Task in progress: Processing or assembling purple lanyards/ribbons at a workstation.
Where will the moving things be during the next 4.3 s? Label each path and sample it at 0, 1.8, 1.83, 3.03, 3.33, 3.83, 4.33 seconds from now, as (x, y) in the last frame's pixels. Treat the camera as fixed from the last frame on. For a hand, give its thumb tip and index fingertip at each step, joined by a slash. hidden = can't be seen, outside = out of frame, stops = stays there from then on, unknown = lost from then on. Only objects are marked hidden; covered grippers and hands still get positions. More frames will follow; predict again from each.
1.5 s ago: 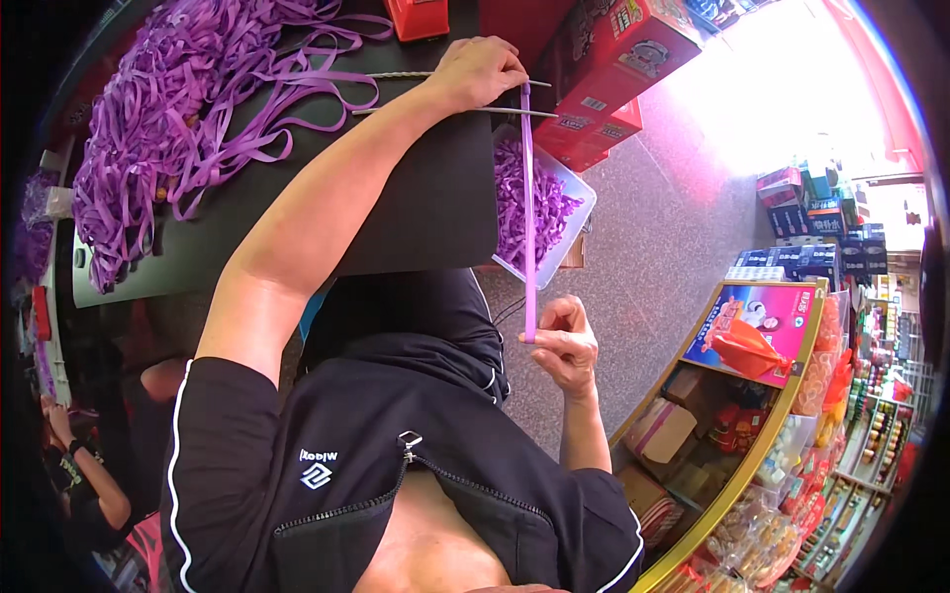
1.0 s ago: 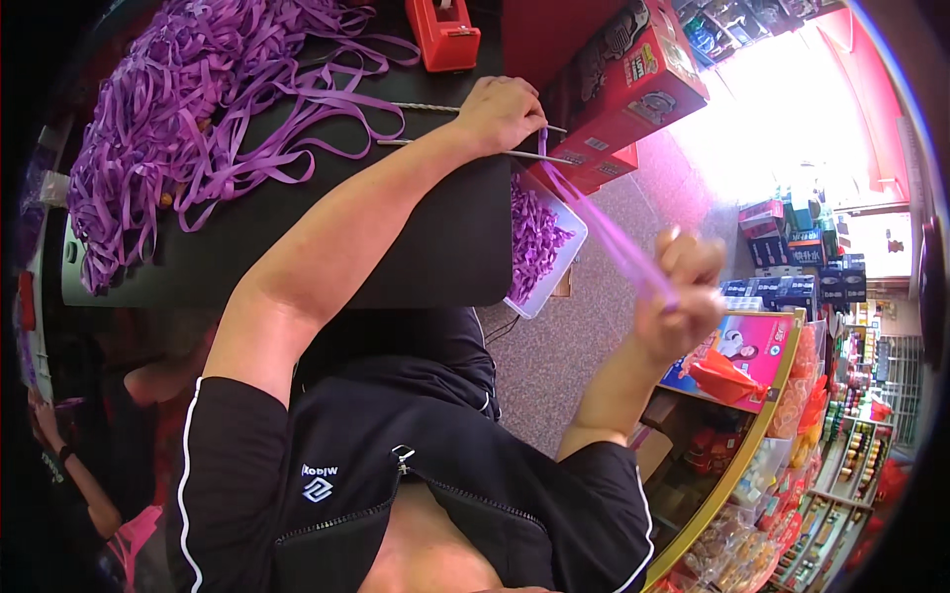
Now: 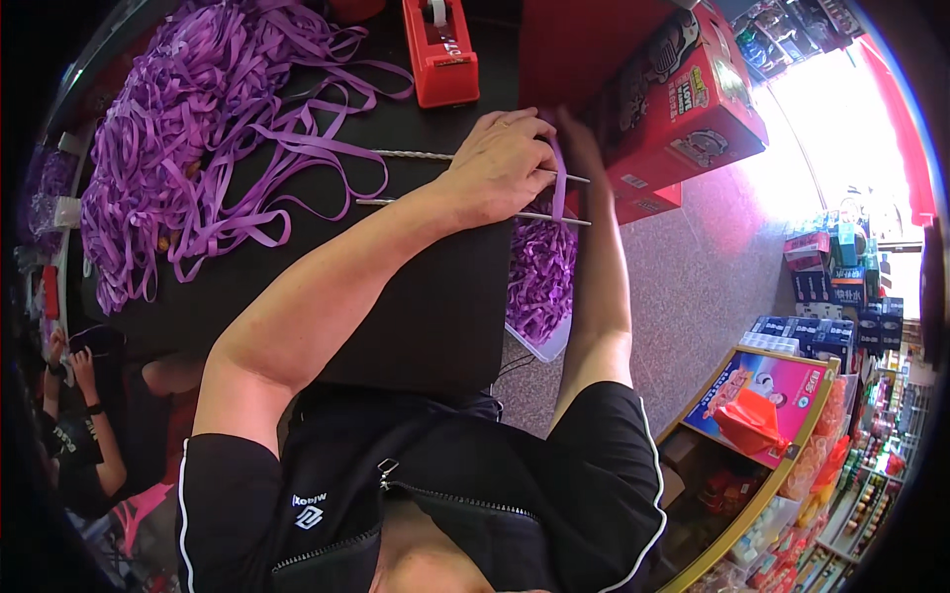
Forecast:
purple ribbon lanyard: (560, 181) (571, 164) (571, 165) (565, 193) (563, 201) (560, 205) (561, 235)
left hand: (547, 176)/(547, 168) (554, 175)/(557, 163) (554, 175)/(558, 164) (573, 203)/(565, 191) (549, 150)/(579, 191) (540, 155)/(564, 170) (560, 169)/(601, 182)
right hand: (558, 117)/(543, 116) (606, 113)/(568, 115) (603, 116)/(566, 119) (623, 202)/(569, 227) (620, 208)/(565, 225) (593, 96)/(570, 93) (478, 14)/(483, 32)

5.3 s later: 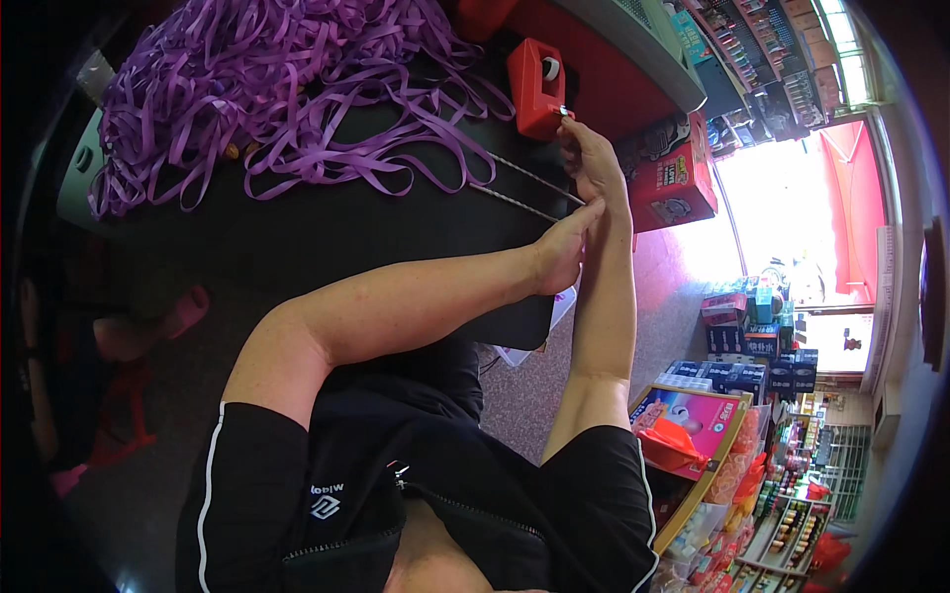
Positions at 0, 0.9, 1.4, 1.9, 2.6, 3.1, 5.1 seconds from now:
purple ribbon lanyard: hidden hidden (583, 241) (588, 231) (590, 230) (590, 240) (597, 222)
piece of clear tape: (564, 111) (568, 113) (564, 112) (609, 206) (607, 230) (612, 233) (620, 248)
left hand: (603, 200)/(625, 214) (599, 190)/(624, 207) (587, 178)/(619, 200) (594, 192)/(604, 210) (601, 222)/(598, 225) (607, 218)/(608, 218) (612, 248)/(615, 248)
right hand: (566, 120)/(562, 132) (566, 121)/(566, 128) (558, 124)/(560, 130) (637, 196)/(622, 207) (623, 229)/(605, 236) (641, 245)/(617, 245) (640, 270)/(620, 260)

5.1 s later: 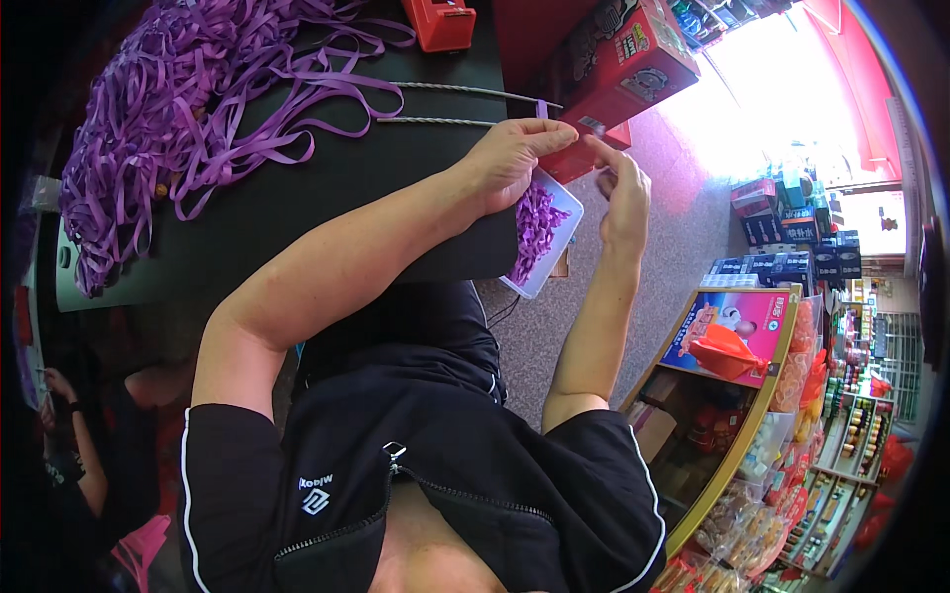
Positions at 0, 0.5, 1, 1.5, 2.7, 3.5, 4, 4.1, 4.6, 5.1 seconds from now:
right hand: (619, 156)/(594, 151) (617, 160)/(593, 155) (582, 159)/(575, 152) (603, 165)/(597, 158) (586, 160)/(580, 162) (585, 164)/(575, 166) (597, 157)/(585, 162) (595, 157)/(583, 161) (613, 149)/(592, 142) (580, 155)/(574, 145)

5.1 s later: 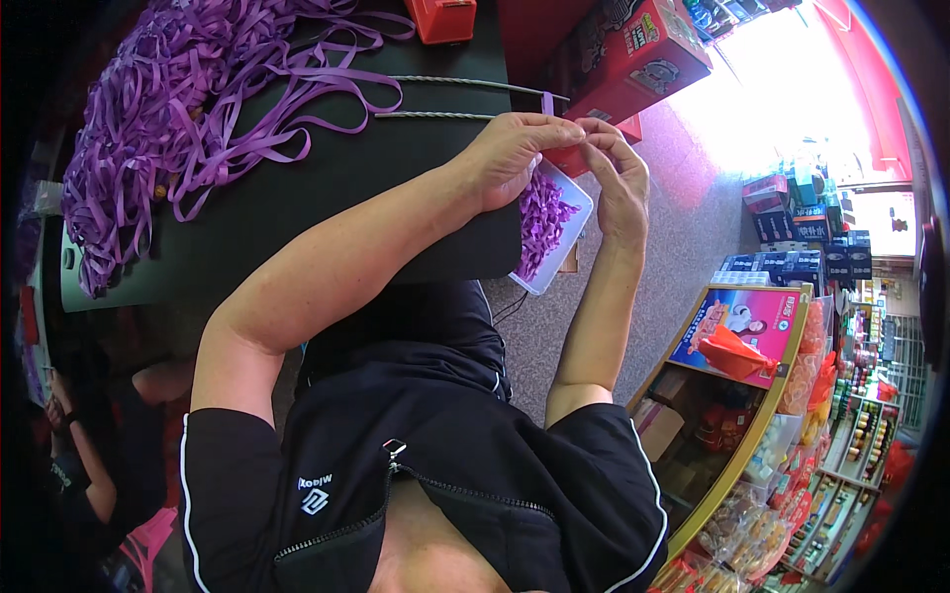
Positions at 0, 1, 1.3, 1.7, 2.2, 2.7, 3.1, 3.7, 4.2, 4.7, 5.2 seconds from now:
piece of clear tape: (582, 133) (547, 107) (542, 112) (561, 114) stops
left hand: (575, 127)/(582, 132) (536, 90)/(548, 88) (534, 89)/(549, 87) (538, 90)/(547, 81) (529, 90)/(542, 87) (532, 91)/(545, 88) (533, 90)/(550, 87) (532, 88)/(551, 88) (528, 88)/(553, 94) (526, 86)/(556, 121) (524, 84)/(557, 120)
right hand: (586, 149)/(580, 138) (546, 109)/(559, 111) (545, 114)/(561, 116) (584, 92)/(567, 110) (551, 124)/(522, 106) (553, 118)/(542, 114) (566, 110)/(558, 119) (579, 116)/(544, 117) (586, 113)/(546, 118) (582, 119)/(571, 123) (579, 120)/(571, 126)

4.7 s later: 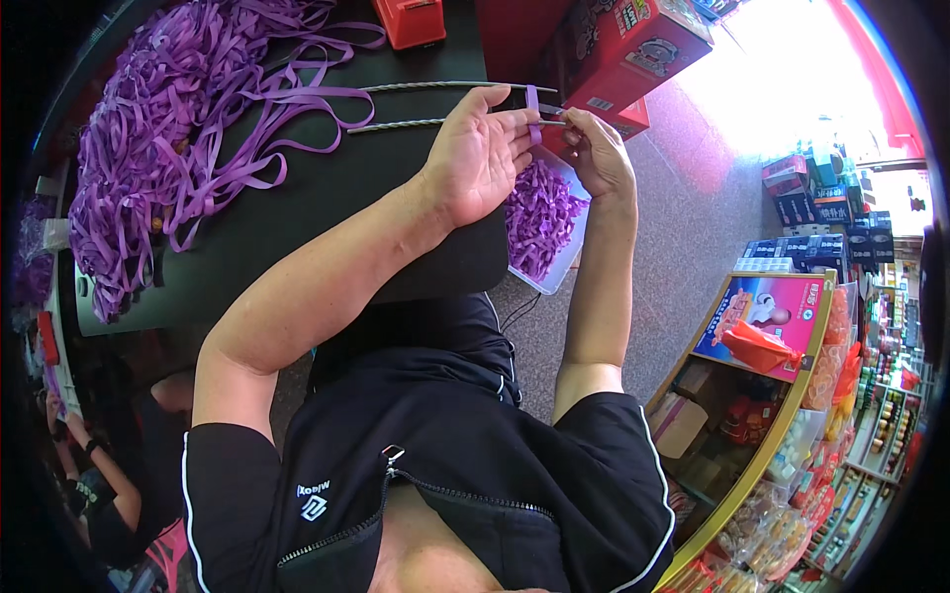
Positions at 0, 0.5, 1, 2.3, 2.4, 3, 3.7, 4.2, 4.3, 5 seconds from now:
piece of clear tape: (551, 110) (551, 111) (535, 118) hidden hidden (532, 108) (547, 113) (534, 111) (531, 110) hidden
right hand: (577, 111)/(566, 116) (574, 112)/(567, 119) (518, 120)/(507, 113) (528, 95)/(507, 89) (528, 98)/(508, 92) (538, 99)/(535, 95) (574, 114)/(564, 109) (538, 97)/(532, 115) (536, 99)/(528, 112) (588, 121)/(570, 118)

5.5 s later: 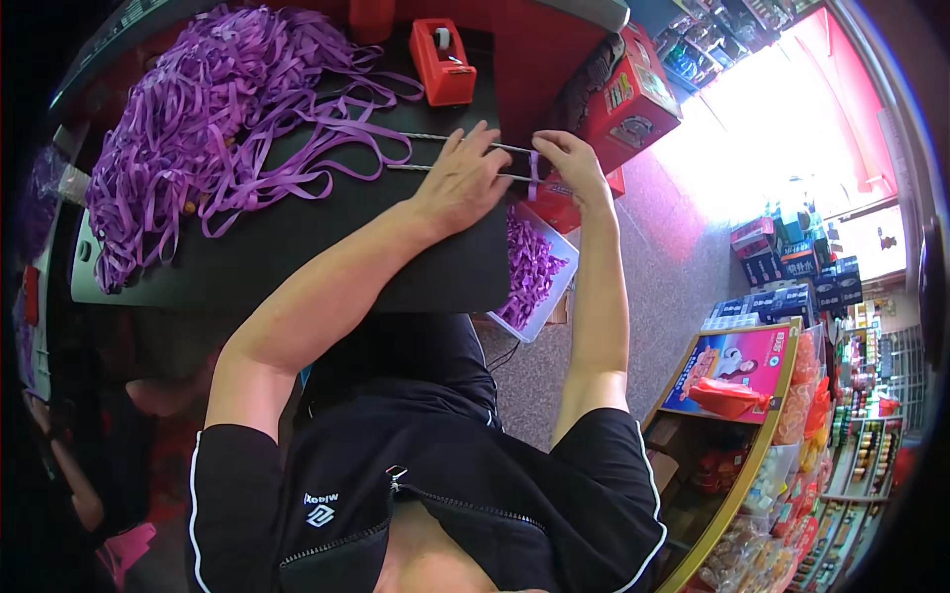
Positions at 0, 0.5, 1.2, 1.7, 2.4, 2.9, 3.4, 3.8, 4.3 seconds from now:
purple ribbon lanyard: (534, 173) (545, 178) (541, 179) (542, 182) (544, 175) (551, 181) stops
right hand: (539, 144)/(539, 141) (536, 166)/(556, 180) (542, 153)/(537, 154) (546, 181)/(541, 188) (550, 154)/(542, 149) (561, 167)/(549, 174) (557, 185)/(549, 193) (551, 160)/(546, 155) (557, 183)/(551, 193)

